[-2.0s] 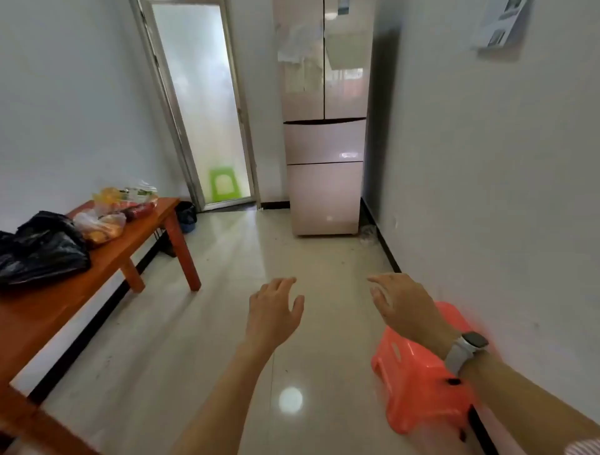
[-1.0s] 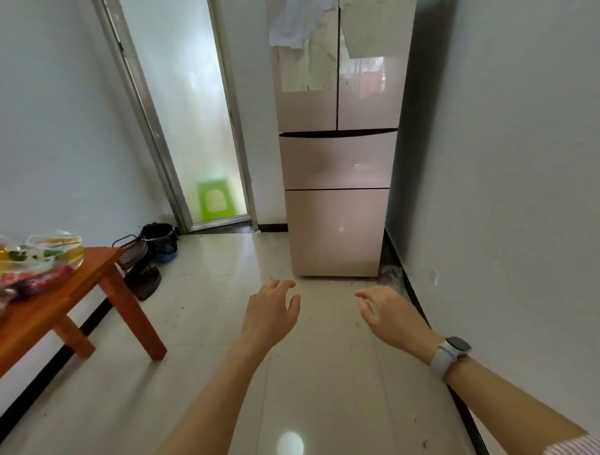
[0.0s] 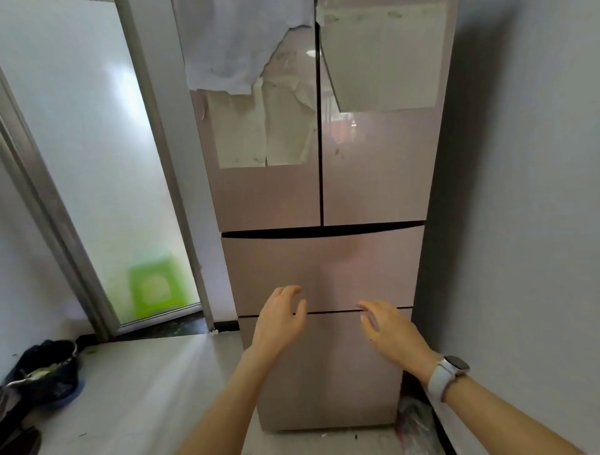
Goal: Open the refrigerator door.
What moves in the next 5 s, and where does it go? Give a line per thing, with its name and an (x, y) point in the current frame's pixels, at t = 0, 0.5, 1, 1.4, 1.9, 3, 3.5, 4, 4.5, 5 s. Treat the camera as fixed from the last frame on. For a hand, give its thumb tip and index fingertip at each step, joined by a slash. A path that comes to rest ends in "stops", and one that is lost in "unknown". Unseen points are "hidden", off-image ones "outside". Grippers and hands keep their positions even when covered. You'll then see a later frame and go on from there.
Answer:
left upper refrigerator door: (258, 108) (258, 108) (262, 138) (260, 133) (263, 135) (266, 143) (236, 151) (185, 147) (189, 129) (189, 129)
right upper refrigerator door: (382, 105) (382, 105) (382, 105) (382, 105) (382, 105) (382, 105) (382, 105) (382, 105) (382, 105) (406, 115)
left hand: (303, 300)/(301, 286) (301, 230)/(294, 233) (305, 215)/(297, 226) (303, 214)/(298, 228) (302, 216)/(298, 229) (281, 237)/(271, 240) (234, 247)/(218, 229) (210, 252)/(188, 230) (280, 234)/(272, 209) (368, 213)/(365, 179)
right hand: (360, 314)/(354, 299) (335, 228)/(333, 204) (339, 237)/(333, 209) (335, 222)/(334, 201) (341, 241)/(337, 208) (311, 231)/(310, 204) (287, 259)/(270, 231) (245, 257)/(233, 228) (335, 229)/(325, 203) (401, 239)/(388, 210)

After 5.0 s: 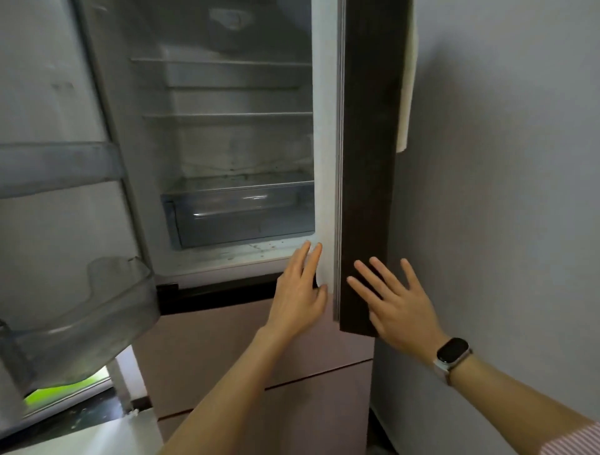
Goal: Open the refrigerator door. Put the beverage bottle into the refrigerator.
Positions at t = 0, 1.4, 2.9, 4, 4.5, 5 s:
left hand: (328, 282)/(320, 239) outside unknown
right hand: (369, 309)/(351, 274) (166, 445)/(150, 430) unknown

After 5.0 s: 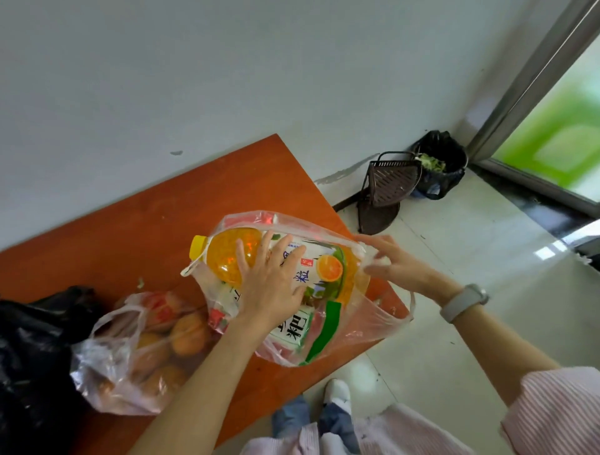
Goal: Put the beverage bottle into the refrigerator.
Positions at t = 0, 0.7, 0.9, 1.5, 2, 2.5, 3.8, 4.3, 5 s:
orange juice bottle: (286, 263) (288, 265) (289, 266) (273, 270) (296, 241) (371, 198) hidden hidden hidden
clear plastic bag of drinks: (300, 293) (289, 288) (293, 287) (278, 292) (268, 302) (268, 302) hidden hidden hidden
left hand: (305, 287)/(297, 251) (313, 283)/(299, 250) (295, 271)/(286, 240) (212, 252)/(191, 232) (250, 217)/(214, 176) (377, 239)/(339, 156) unknown
right hand: (359, 264)/(348, 238) (361, 279)/(349, 236) (368, 281)/(351, 245) (241, 290)/(229, 220) (271, 239)/(300, 174) (394, 154)/(425, 134) unknown

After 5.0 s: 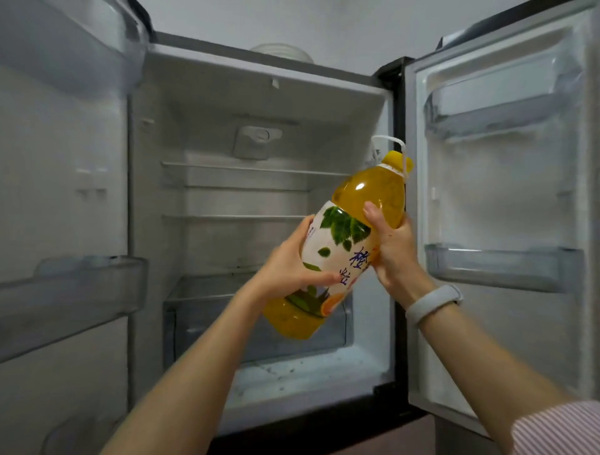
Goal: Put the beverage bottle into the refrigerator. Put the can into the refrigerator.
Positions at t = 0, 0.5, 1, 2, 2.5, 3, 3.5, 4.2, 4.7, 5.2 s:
orange juice bottle: (336, 249) (331, 165) (338, 161) (306, 186) (316, 195) (320, 198) (327, 200) (318, 201) hidden hidden
left hand: (343, 277)/(328, 219) (323, 193)/(320, 140) (322, 189)/(315, 141) (314, 189)/(314, 156) (323, 201)/(318, 176) (313, 193)/(317, 177) (323, 199)/(323, 186) (295, 228)/(291, 210) outside unknown
right hand: (358, 203)/(372, 198) (345, 145)/(374, 131) (334, 155)/(373, 136) (290, 207)/(318, 168) (331, 191)/(332, 177) (326, 197)/(329, 182) (336, 199)/(338, 187) (325, 232)/(325, 220) outside unknown

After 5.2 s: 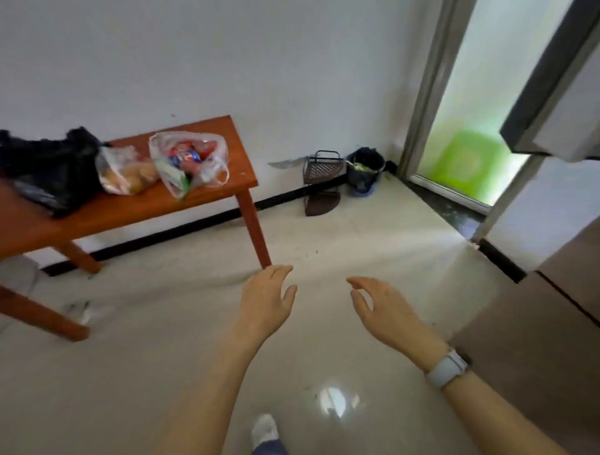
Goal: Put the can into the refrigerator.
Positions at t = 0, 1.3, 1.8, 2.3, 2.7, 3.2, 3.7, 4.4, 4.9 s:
blue Pepsi can: (187, 155) (187, 155) (184, 157) (192, 155) (191, 136) (220, 139) (343, 196) outside outside
red soda can: (190, 166) (181, 154) (190, 128) (204, 134) (210, 132) (238, 142) (357, 222) outside outside
left hand: (299, 283)/(295, 262) (172, 154)/(174, 149) (192, 163)/(190, 150) (194, 163)/(192, 146) (196, 137)/(195, 124) (222, 136)/(218, 137) (342, 190)/(351, 182) outside outside
right hand: (353, 289)/(349, 274) (189, 174)/(197, 163) (190, 143)/(208, 134) (205, 140)/(222, 138) (211, 135)/(227, 135) (240, 140)/(261, 132) (353, 209)/(393, 200) outside unknown

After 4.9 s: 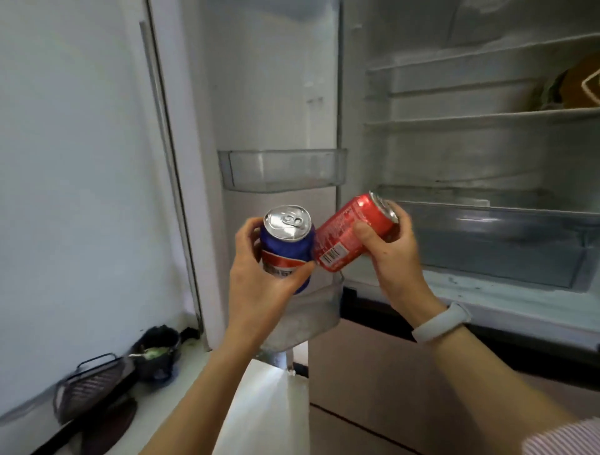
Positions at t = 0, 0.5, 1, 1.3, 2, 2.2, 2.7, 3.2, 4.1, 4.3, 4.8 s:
blue Pepsi can: (287, 248) (284, 274) (276, 291) (281, 288) hidden hidden hidden hidden hidden hidden hidden
red soda can: (354, 232) (320, 274) (315, 282) (320, 283) hidden hidden hidden hidden hidden hidden hidden
left hand: (316, 270)/(274, 219) (306, 279)/(273, 248) (291, 282)/(264, 250) (287, 289)/(269, 260) outside outside outside outside outside outside outside
right hand: (351, 226)/(374, 201) (305, 275)/(313, 241) (311, 278)/(310, 237) (316, 269)/(308, 249) outside outside outside outside outside outside outside

